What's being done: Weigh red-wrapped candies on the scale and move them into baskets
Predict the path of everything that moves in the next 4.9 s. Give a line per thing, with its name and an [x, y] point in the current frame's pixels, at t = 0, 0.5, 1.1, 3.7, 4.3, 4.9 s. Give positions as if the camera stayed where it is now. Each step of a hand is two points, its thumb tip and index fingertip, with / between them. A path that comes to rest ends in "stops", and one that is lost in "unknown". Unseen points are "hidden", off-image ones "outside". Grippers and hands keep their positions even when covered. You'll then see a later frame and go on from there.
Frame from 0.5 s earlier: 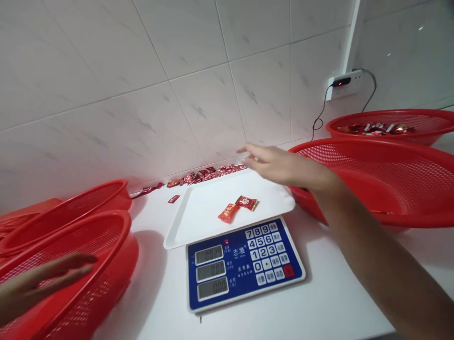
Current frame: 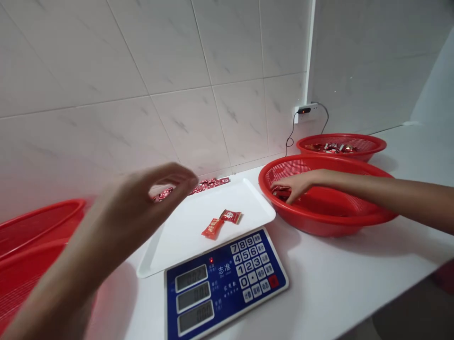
dark red candy packet: hidden hidden [283, 151] [186, 185] [190, 177] [191, 194]
red patterned candy packet: hidden hidden hidden [194, 197] [203, 188] [221, 184]
left hand: [192, 186]/[189, 189] [186, 180]/[187, 183] [187, 185]/[189, 190] [190, 187]/[189, 190] [197, 180]/[196, 178] [196, 198]/[194, 199]

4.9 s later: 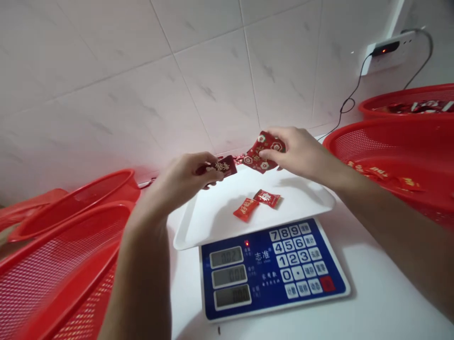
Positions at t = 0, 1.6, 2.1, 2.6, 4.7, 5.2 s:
dark red candy packet: [222, 168] [241, 196] stops
red patterned candy packet: [260, 156] [217, 177] [221, 203] stops
red packet with white label: [274, 144] [272, 153] [267, 159] [260, 166] [299, 196] [299, 196]
handful of red candies: hidden hidden hidden hidden outside [428, 157]
left hand: [229, 173]/[226, 174] [214, 177]/[207, 182] [212, 179]/[211, 180] [220, 178]/[223, 178] unknown
right hand: [259, 155]/[258, 155] [266, 159]/[260, 149] [263, 161]/[256, 156] [257, 166]/[246, 164] outside/[431, 190] unknown

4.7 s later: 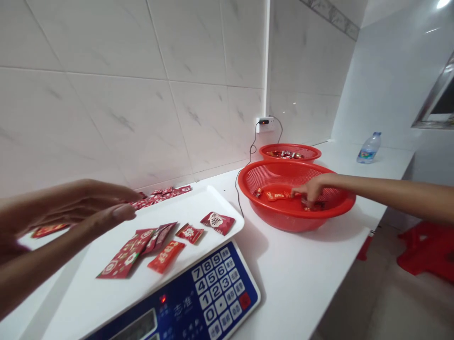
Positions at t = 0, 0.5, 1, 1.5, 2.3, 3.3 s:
red wrapped candy: hidden hidden [185, 164] [143, 220] [174, 230] hidden
handful of red candies: [312, 202] [282, 190] [213, 163] [200, 179] [204, 180] [215, 208]

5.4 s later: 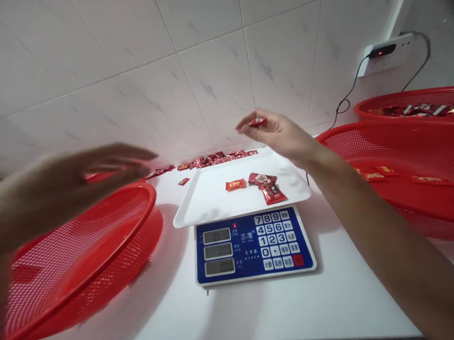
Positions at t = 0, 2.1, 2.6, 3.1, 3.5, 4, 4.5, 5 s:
small red and white candy: [258, 122] [218, 192] stops
handful of red and orange candies: hidden hidden [313, 118] [268, 143] [282, 121] [250, 145] [259, 126] [262, 131]
left hand: [144, 166]/[147, 159] [217, 158]/[218, 163] [213, 156]/[213, 160] [212, 157]/[212, 161] [223, 159]/[221, 162] stops

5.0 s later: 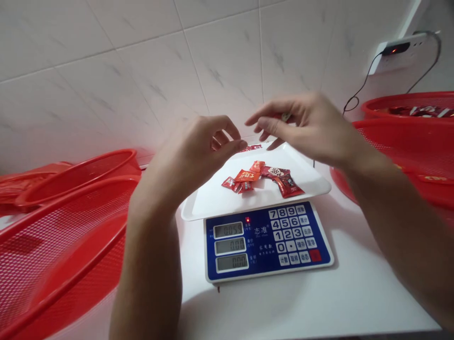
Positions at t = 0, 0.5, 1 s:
handful of red and orange candies: [287, 117] [253, 175] [253, 175]
left hand: [246, 145]/[242, 149] [245, 145]/[241, 149] [253, 126]/[249, 127]
right hand: [250, 126]/[243, 130] [254, 120]/[241, 128] [268, 163]/[255, 145]

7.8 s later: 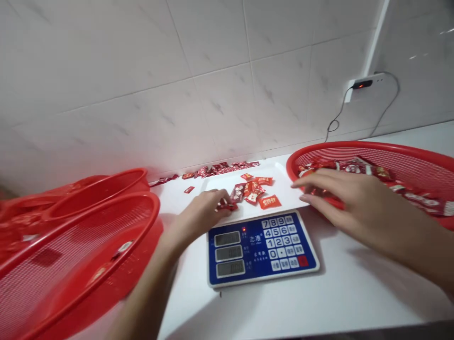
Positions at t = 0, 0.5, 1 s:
left hand: [230, 209]/[232, 209] [239, 201]/[236, 199] [277, 194]/[271, 192]
right hand: [307, 193]/[293, 188] [272, 184]/[268, 188] [286, 184]/[273, 185]

